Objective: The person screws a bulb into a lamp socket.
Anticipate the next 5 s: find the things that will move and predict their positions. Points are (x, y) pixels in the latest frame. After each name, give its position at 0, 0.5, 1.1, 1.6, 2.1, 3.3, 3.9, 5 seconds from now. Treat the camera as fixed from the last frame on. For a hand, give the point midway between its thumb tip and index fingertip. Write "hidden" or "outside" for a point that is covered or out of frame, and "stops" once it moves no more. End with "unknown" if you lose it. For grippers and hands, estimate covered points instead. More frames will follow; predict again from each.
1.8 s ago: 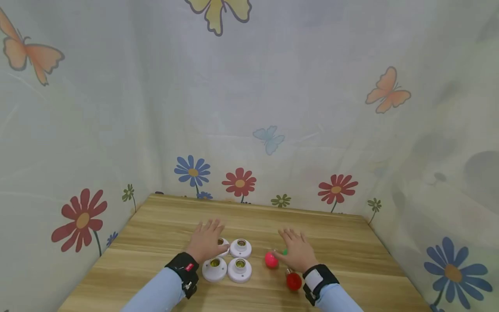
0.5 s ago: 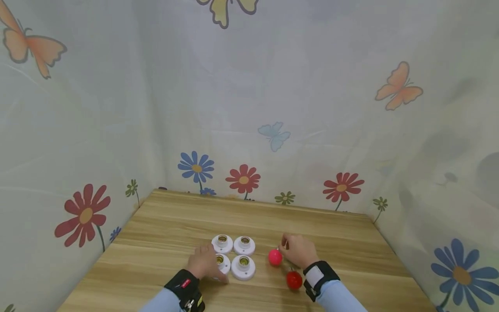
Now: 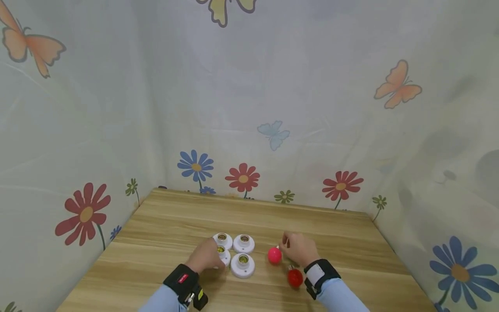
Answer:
white lamp socket: (221, 256) (259, 203) (262, 224) (259, 225) stops
red light bulb: (295, 277) (295, 277) (295, 277) (293, 280) (290, 268) (263, 213) stops
left hand: (225, 256) (263, 203) (268, 221) stops
right hand: (285, 242) (287, 242) (290, 245) (293, 261) (291, 259) (263, 211) stops

